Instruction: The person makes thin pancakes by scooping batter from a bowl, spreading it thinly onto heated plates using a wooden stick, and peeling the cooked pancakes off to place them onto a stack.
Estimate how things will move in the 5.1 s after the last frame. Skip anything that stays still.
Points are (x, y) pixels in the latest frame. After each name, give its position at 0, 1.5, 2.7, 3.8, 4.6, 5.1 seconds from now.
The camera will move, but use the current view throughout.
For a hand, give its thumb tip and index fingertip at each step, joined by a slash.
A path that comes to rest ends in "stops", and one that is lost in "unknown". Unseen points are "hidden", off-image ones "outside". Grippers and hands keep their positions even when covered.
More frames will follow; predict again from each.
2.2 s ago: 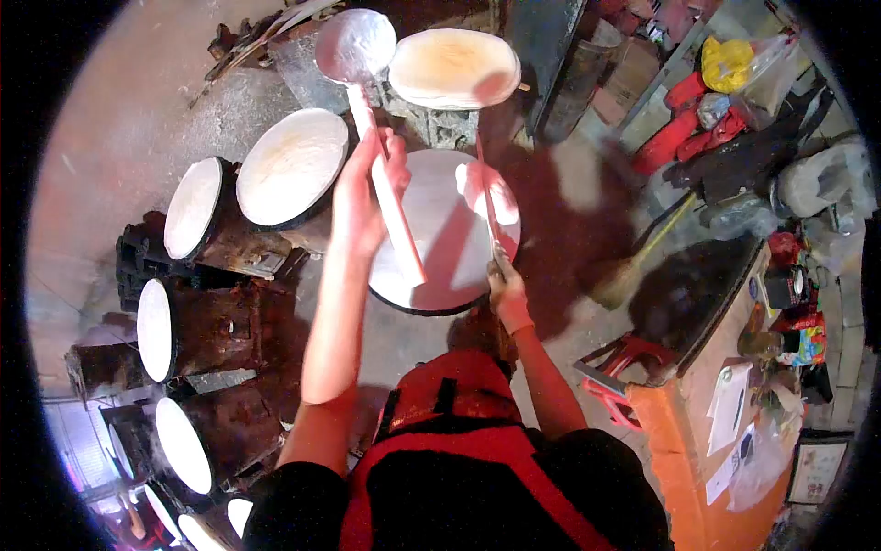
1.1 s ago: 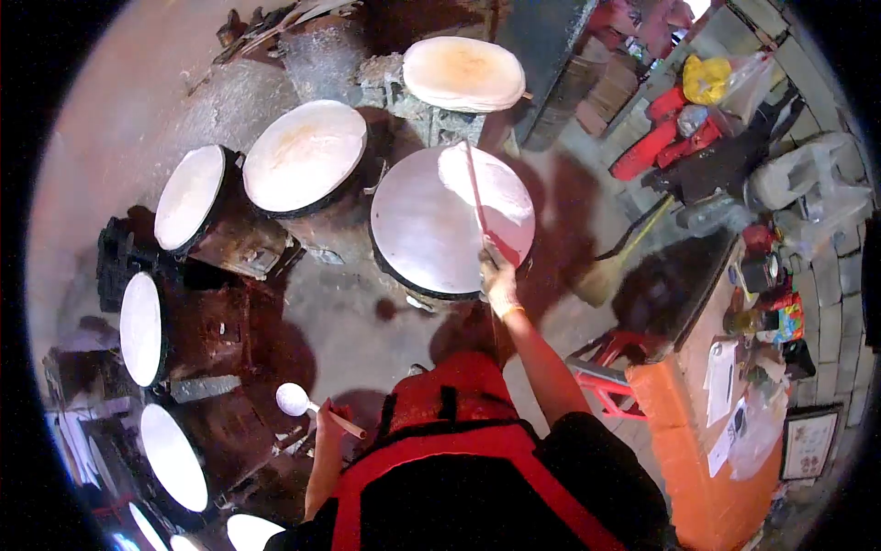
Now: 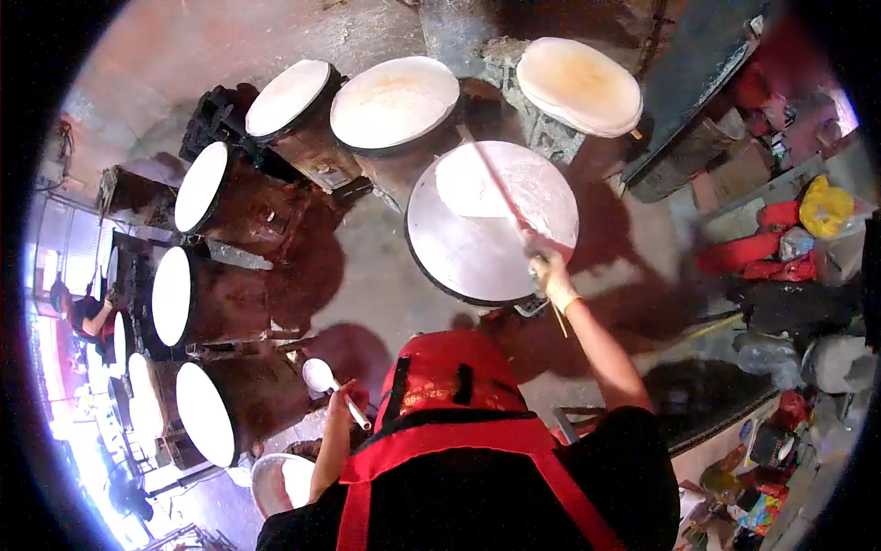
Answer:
metal ladle with pale handle: (337, 388) (271, 371) (291, 375) (330, 331) (397, 327) (441, 291)
long wooden spreading stick: (518, 220) (401, 210) (459, 307) (536, 298) (509, 287) (482, 311)
left hand: (349, 381)/(354, 387) (274, 382)/(284, 383) (291, 385)/(299, 379) (348, 339)/(352, 343) (401, 337)/(403, 340) (451, 297)/(459, 294)
right hand: (530, 255)/(527, 239) (378, 251)/(392, 237) (454, 337)/(454, 329) (518, 320)/(530, 306) (509, 334)/(516, 316) (485, 349)/(489, 335)

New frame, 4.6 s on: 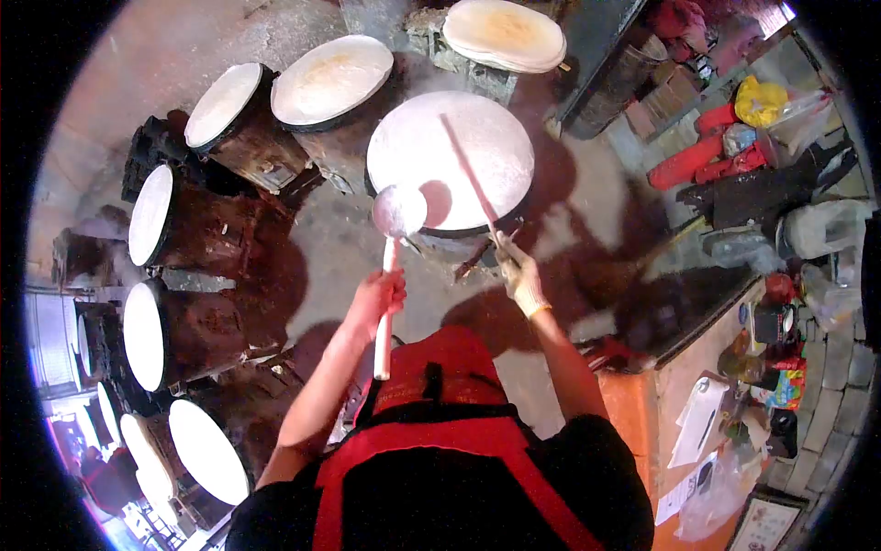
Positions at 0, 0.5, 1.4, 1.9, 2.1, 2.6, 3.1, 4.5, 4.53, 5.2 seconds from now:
metal ladle with pale handle: (390, 262) (426, 217) (264, 315) (219, 273) (200, 236) (191, 161) (218, 92) (330, 48) (326, 46) (231, 98)
long wooden spreading stick: (486, 209) (466, 238) (362, 286) (286, 168) (246, 126) (243, 71) outside (358, 89) (354, 94) (317, 106)
thin round pancake: (332, 80) (332, 80) (332, 80) (332, 80) (332, 80) (331, 81) outside (491, 31) stops
left hand: (397, 270)/(399, 275) (438, 219)/(444, 216) (267, 318)/(264, 323) (222, 278)/(222, 280) (202, 241)/(206, 240) (191, 165)/(197, 163) (216, 94)/(219, 96) (316, 57)/(319, 53) (312, 55)/(315, 51) (234, 102)/(231, 107)
right hand: (499, 255)/(500, 236) (480, 274)/(479, 260) (400, 348)/(403, 329) (318, 207)/(321, 188) (286, 145)/(287, 129) (266, 84)/(275, 75) outside (331, 141)/(345, 118) (327, 144)/(342, 122) (300, 119)/(312, 113)

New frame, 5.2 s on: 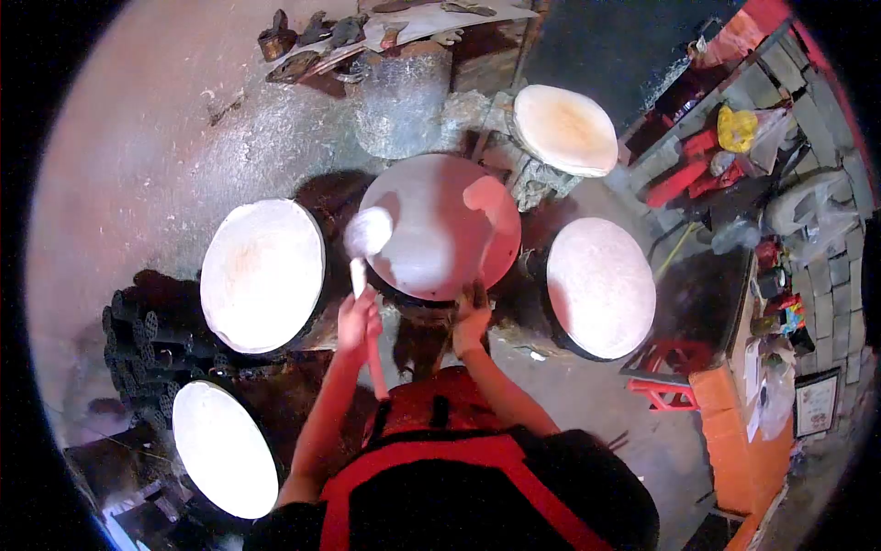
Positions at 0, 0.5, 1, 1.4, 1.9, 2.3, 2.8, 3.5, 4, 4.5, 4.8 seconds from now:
metal ladle with pale handle: (359, 285) (320, 374) (375, 396) (396, 406) (406, 419) (421, 450) (397, 424) (328, 507) (336, 486) (360, 469) (392, 443)
long wooden spreading stick: (480, 269) (494, 266) (458, 240) (464, 225) (473, 203) (477, 197) (491, 245) (352, 252) (432, 311) (435, 311) (464, 297)
left hand: (374, 293)/(370, 301) (337, 366)/(337, 373) (385, 387)/(392, 394) (403, 392)/(409, 395) (411, 403)/(415, 403) (429, 438)/(425, 430) (412, 413)/(407, 405) (344, 503)/(343, 496) (355, 487)/(353, 478) (379, 469)/(377, 460) (411, 444)/(409, 431)
right hand: (464, 289)/(473, 278) (491, 283)/(493, 271) (469, 258)/(465, 254) (476, 242)/(470, 229) (495, 212)/(490, 211) (503, 213)/(492, 208) (529, 276)/(517, 261) (346, 276)/(354, 260) (427, 354)/(429, 332) (451, 339)/(437, 344) (475, 315)/(465, 321)

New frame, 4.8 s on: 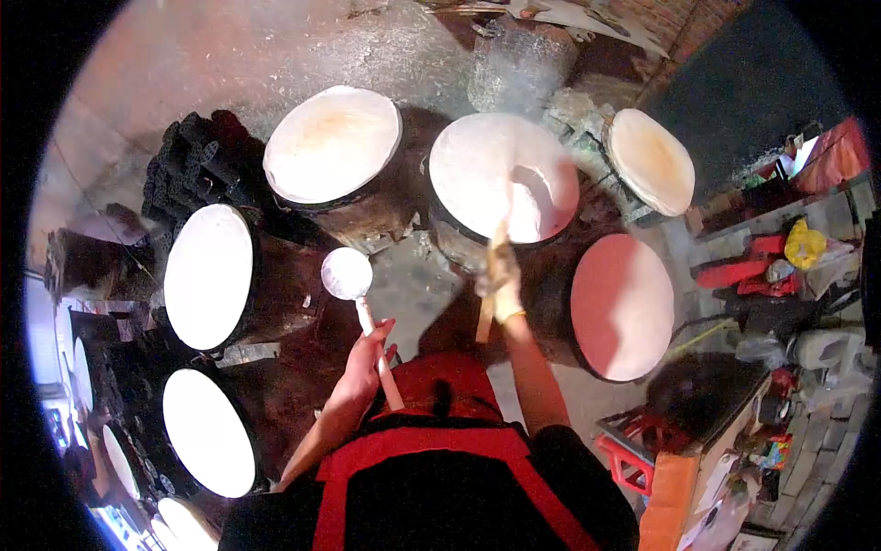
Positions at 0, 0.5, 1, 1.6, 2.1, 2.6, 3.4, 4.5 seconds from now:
metal ladle with pale handle: (366, 320) (409, 302) (409, 280) (417, 280) (486, 218) (423, 242) (255, 298) (318, 228)
long wooden spreading stick: (501, 234) (567, 214) (521, 210) (542, 228) (514, 242) (484, 243) (268, 204) (744, 133)
thin round pancake: (332, 145) (332, 145) (332, 145) (332, 145) (332, 145) (332, 145) (332, 145) (665, 64)
left hand: (383, 328)/(388, 321) (433, 310)/(433, 311) (414, 295)/(417, 296) (424, 296)/(424, 299) (493, 218)/(499, 221) (427, 239)/(430, 242) (261, 297)/(264, 294) (308, 231)/(313, 232)
right hand: (503, 255)/(491, 257) (558, 236)/(554, 229) (510, 242)/(518, 228) (533, 249)/(541, 237) (505, 299)/(514, 281) (505, 310)/(508, 294) (300, 209)/(295, 179) (723, 121)/(718, 119)

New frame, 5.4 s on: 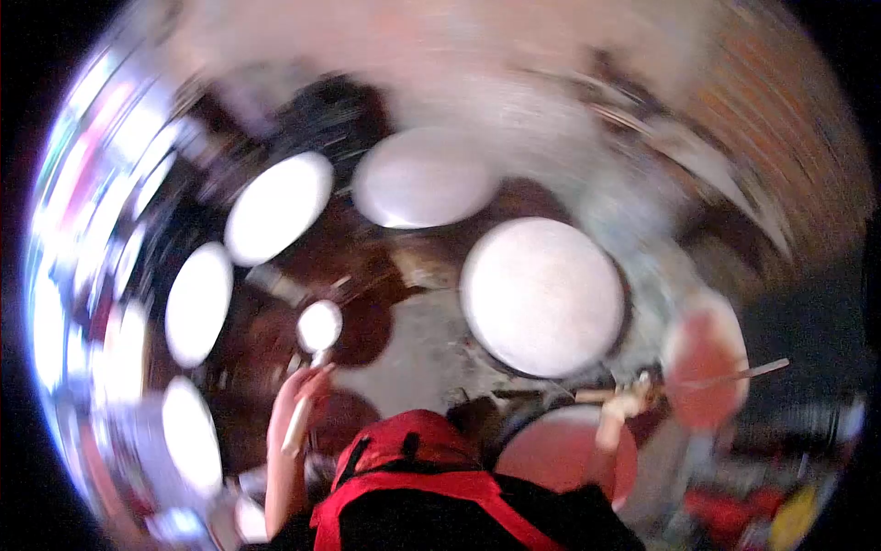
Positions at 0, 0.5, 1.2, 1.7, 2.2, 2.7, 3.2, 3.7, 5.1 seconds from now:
metal ladle with pale handle: (315, 369) (258, 534) (255, 529) outside outside outside (178, 516) (317, 153) (317, 146)
long wooden spreading stick: (684, 384) (218, 439) (249, 521) (222, 537) (197, 536) (181, 497) (312, 372) (402, 174) (432, 167)
left hand: (318, 371)/(324, 376) (255, 534)/(259, 530) (251, 526)/(250, 524) outside outside outside (179, 522)/(187, 520) (314, 169)/(321, 164) (323, 156)/(314, 161)
right hand: (640, 386)/(630, 377) (278, 454)/(252, 449) (266, 512)/(249, 513) (244, 511)/(226, 515) (226, 516)/(199, 520) (218, 506)/(198, 493) (347, 416)/(340, 393) (424, 244)/(434, 219) (423, 172)/(429, 169)

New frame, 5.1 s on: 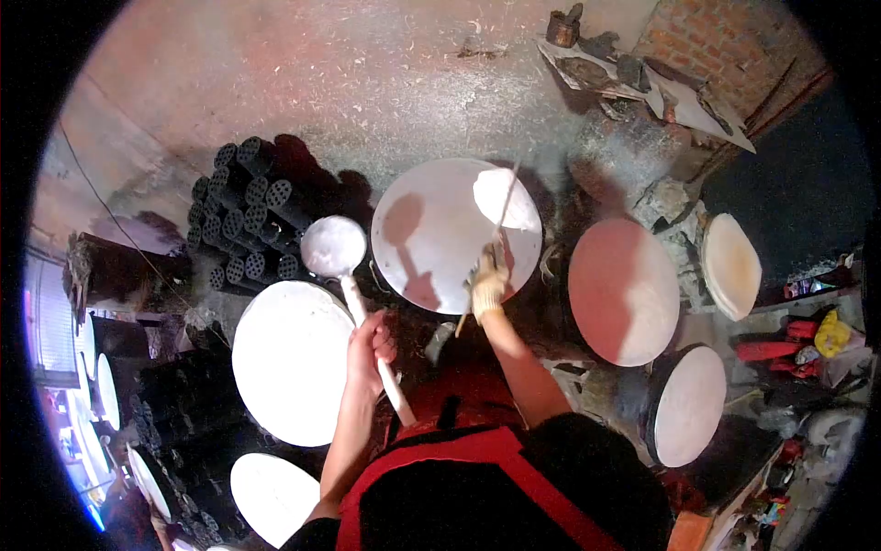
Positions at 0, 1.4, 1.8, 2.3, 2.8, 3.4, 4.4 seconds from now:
metal ladle with pale handle: (357, 306) (387, 392) (418, 414) (432, 416) (395, 434) (362, 511) (444, 451)
long wooden spreading stick: (493, 241) (468, 244) (472, 233) (516, 266) (536, 319) (412, 306) (534, 264)
left hand: (378, 315)/(374, 332) (416, 389)/(410, 381) (444, 401)/(436, 395) (461, 409)/(450, 402) (423, 441)/(415, 426) (392, 515)/(380, 500) (475, 451)/(472, 444)
right hand: (487, 252)/(487, 243) (512, 266)/(498, 260) (526, 244)/(509, 237) (585, 270)/(568, 265) (588, 356)/(574, 352) (410, 329)/(413, 318) (545, 287)/(535, 278)

